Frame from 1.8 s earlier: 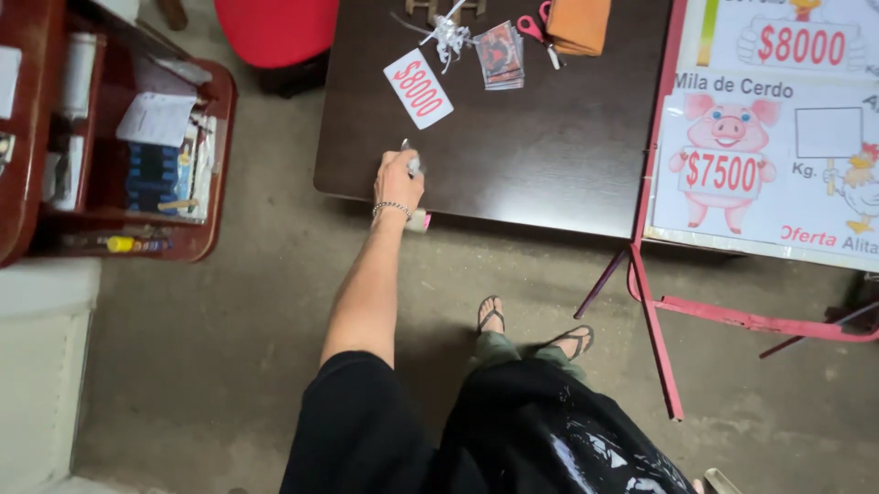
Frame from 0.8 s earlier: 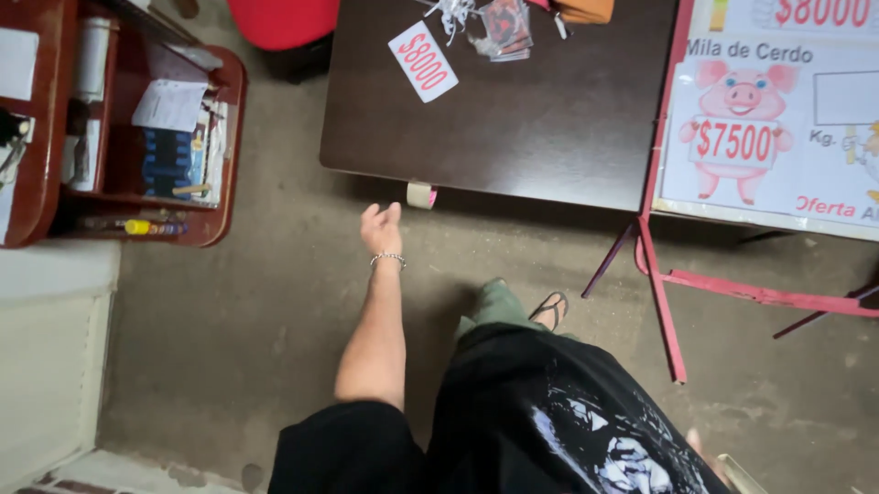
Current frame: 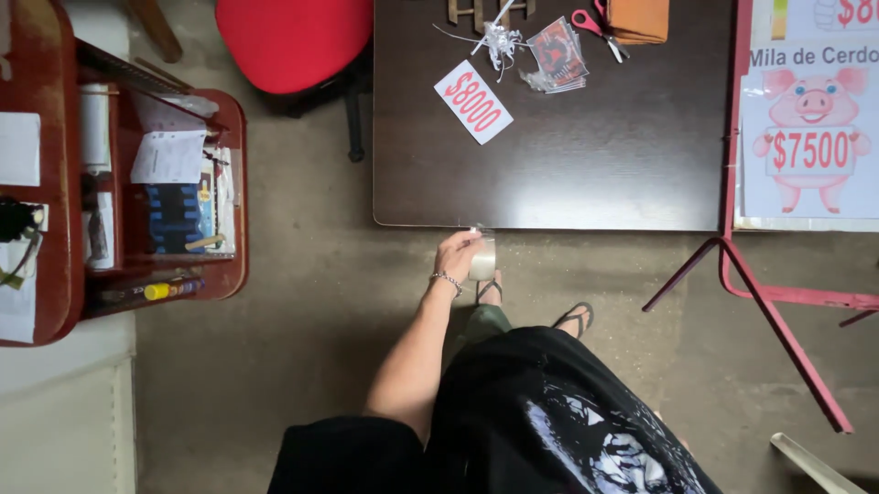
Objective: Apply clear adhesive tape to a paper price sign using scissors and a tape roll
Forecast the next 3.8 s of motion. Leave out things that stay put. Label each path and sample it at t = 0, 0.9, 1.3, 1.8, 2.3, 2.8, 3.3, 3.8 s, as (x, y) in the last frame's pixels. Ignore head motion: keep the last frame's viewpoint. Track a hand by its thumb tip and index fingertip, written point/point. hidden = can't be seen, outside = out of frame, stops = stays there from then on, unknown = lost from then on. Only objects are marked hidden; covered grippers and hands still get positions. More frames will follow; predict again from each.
clear tape roll with pink core: (481, 259) (562, 313) (628, 319) outside (777, 169) (765, 140) (721, 135) (694, 223)
strip of clear tape: hidden hidden hidden hidden outside outside (878, 131) outside
left hand: (480, 243)/(480, 234) (568, 286)/(576, 282) (631, 300)/(622, 245) (816, 254)/outside (755, 192)/(779, 150) (754, 148)/(769, 131) (710, 154)/(719, 128) (725, 241)/(707, 208)
right hand: (673, 408)/(662, 437) (581, 302)/(589, 258) (650, 300)/(654, 309) outside outside outside outside outside

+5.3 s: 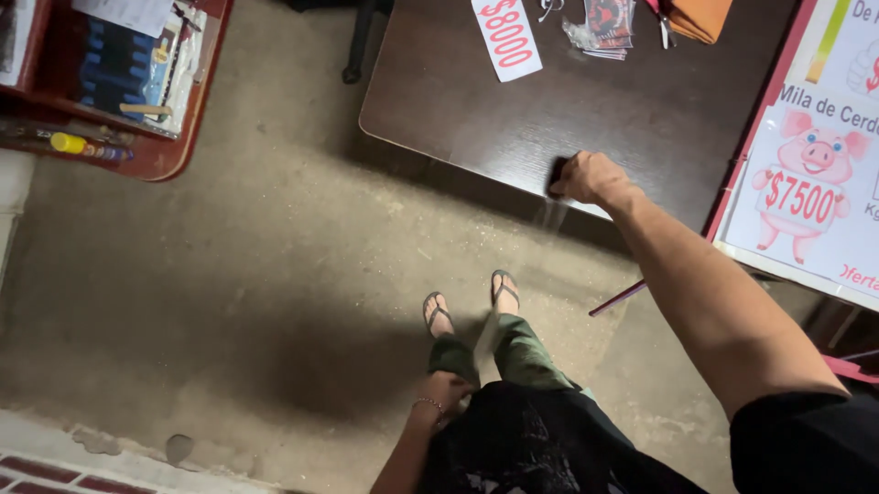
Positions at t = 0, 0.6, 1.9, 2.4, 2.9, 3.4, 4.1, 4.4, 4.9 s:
clear tape roll with pink core: (464, 399) (463, 404) hidden (457, 412) (445, 412) (453, 430) (450, 439) (448, 433) (445, 435)
pink-handled scissors: (661, 14) (661, 14) (687, 25) outside outside outside (506, 434) (490, 427) (488, 419)
strip of clear tape: (529, 254) (537, 236) (537, 219) (526, 215) (504, 242) (512, 247) (520, 251) stops
left hand: (472, 391)/(469, 391) (474, 391)/(470, 396) (474, 401)/(476, 394) (475, 400)/(472, 390) (463, 397)/(464, 390) (471, 421)/(472, 407) (467, 426)/(468, 414) stops
right hand: (552, 189)/(564, 185) (555, 193)/(586, 193) (704, 66)/(701, 70) outside outside outside (517, 454)/(500, 430) (501, 450)/(485, 420) (498, 439)/(480, 414)

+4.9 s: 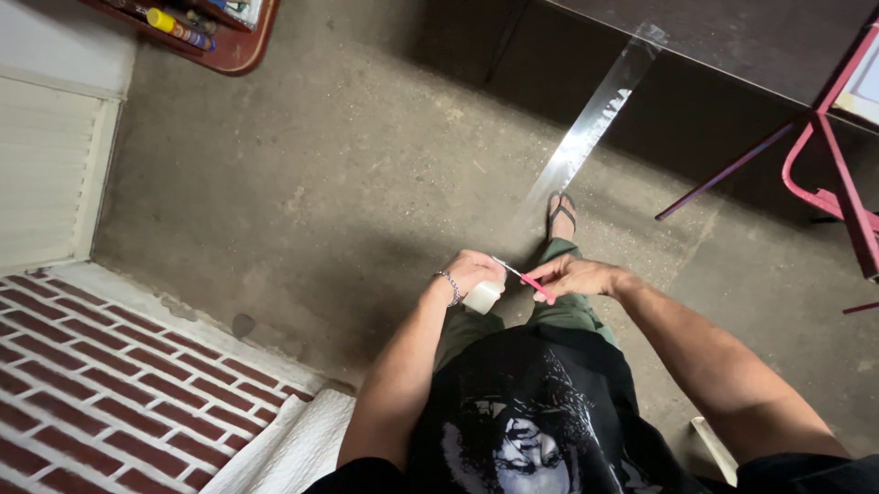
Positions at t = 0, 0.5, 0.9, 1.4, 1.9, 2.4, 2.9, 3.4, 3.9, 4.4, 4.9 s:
clear tape roll with pink core: (482, 295) (448, 338) (443, 300) (510, 212) (494, 131) (484, 148) (504, 149) (513, 114) (565, 91) outside outside
pink-handled scissors: (529, 281) (519, 275) (705, 8) outside stops
strip of clear tape: (588, 130) (607, 74) stops
left hand: (504, 283)/(506, 277) (472, 318)/(471, 313) (449, 287)/(450, 276) (509, 201)/(514, 191) (503, 123)/(512, 97) (496, 131)/(514, 117) (520, 125)/(534, 102) (515, 140)/(502, 98) (558, 133)/(564, 77) outside (869, 48)/(870, 31)
right hand: (538, 301)/(521, 280) (516, 291)/(511, 278) (665, 27)/(694, 20) outside (500, 111)/(506, 51) (495, 134)/(518, 103) (512, 139)/(527, 110) (521, 104)/(522, 104) (603, 72)/(608, 71) outside outside

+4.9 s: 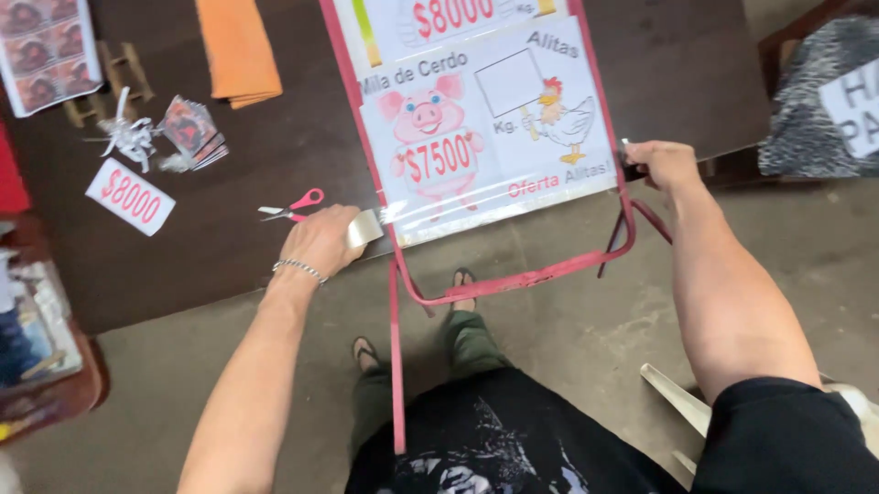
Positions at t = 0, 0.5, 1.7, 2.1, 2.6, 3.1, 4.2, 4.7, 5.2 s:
clear tape roll with pink core: (363, 228) (361, 230) outside outside outside outside outside outside outside
pink-handled scissors: (294, 209) (294, 209) (294, 209) (294, 209) (294, 209) (293, 222) (302, 213) (198, 314) (311, 493)
strip of clear tape: (501, 189) (506, 184) (236, 313) (230, 312) (222, 322) (224, 325) (222, 327) (236, 323) (232, 335)
left hand: (359, 238)/(351, 230) (350, 240)/(349, 229) (300, 486)/(300, 483) (308, 487)/(308, 491) outside/(302, 490) outside/(305, 487) (309, 488)/(311, 485) (316, 485)/(316, 481) outside/(309, 487)
right hand: (625, 149)/(628, 150) (642, 139)/(644, 138) (196, 296)/(196, 274) (197, 298)/(202, 283) (190, 254)/(209, 234) (306, 223)/(301, 213) (301, 220)/(325, 207) (228, 335)/(212, 326) outside/(329, 483)

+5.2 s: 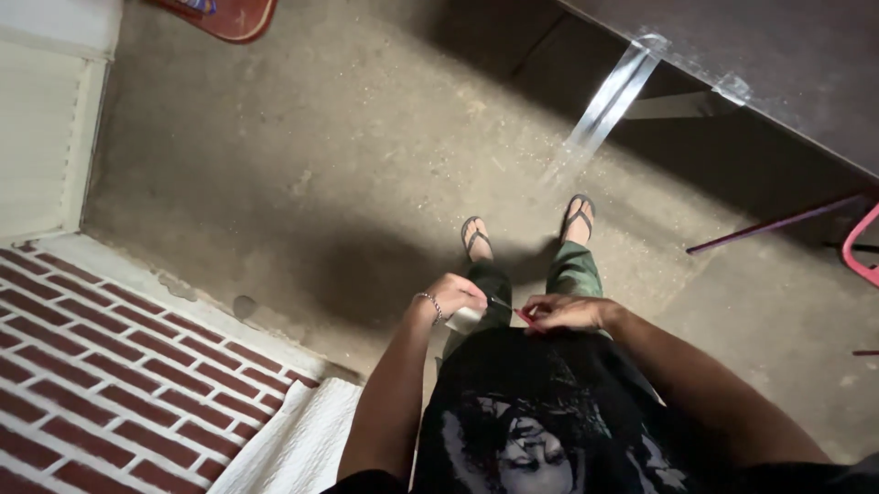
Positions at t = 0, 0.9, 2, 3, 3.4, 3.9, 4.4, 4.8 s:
clear tape roll with pink core: (464, 317) (458, 315) (478, 289) (479, 275) (525, 284) (583, 282) (713, 316) (741, 384)
pink-handled scissors: (519, 313) (500, 303) (635, 283) (877, 58) (866, 64) outside stops
strip of clear tape: (604, 110) (610, 110) (613, 66) stops
left hand: (486, 306)/(486, 298) (480, 305)/(478, 295) (495, 281)/(498, 278) (496, 286)/(498, 281) (534, 285)/(540, 277) (599, 289)/(603, 273) (710, 334)/(725, 298) (744, 404)/(780, 335)
right hand: (528, 325)/(524, 314) (509, 318)/(503, 310) (615, 300)/(613, 275) (841, 93)/(864, 100) (851, 74)/outside outside/(876, 78) (720, 323)/(722, 250) (751, 376)/(772, 318)

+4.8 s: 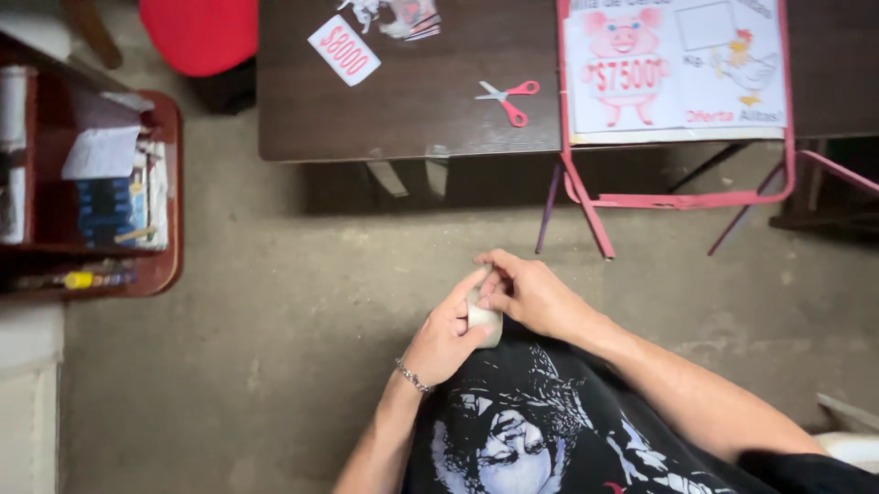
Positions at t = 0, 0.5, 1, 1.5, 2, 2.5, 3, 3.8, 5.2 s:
clear tape roll with pink core: (483, 316) (660, 165) (585, 90) (573, 105) (555, 114) (475, 349) (497, 373) (501, 372) (518, 374)
left hand: (488, 327)/(484, 271) (647, 189)/(669, 155) (576, 114)/(582, 85) (557, 107)/(563, 103) (576, 128)/(556, 96) (490, 333)/(486, 328) (508, 361)/(506, 359) (511, 355)/(510, 355) (526, 353)/(521, 351)
right hand: (484, 306)/(475, 264) (692, 160)/(695, 148) (822, 110)/(826, 97) (812, 112)/(816, 106) (861, 12)/outside (550, 52)/(551, 41) (501, 139)/(505, 123) (501, 144)/(508, 127) (509, 102)/(518, 86)

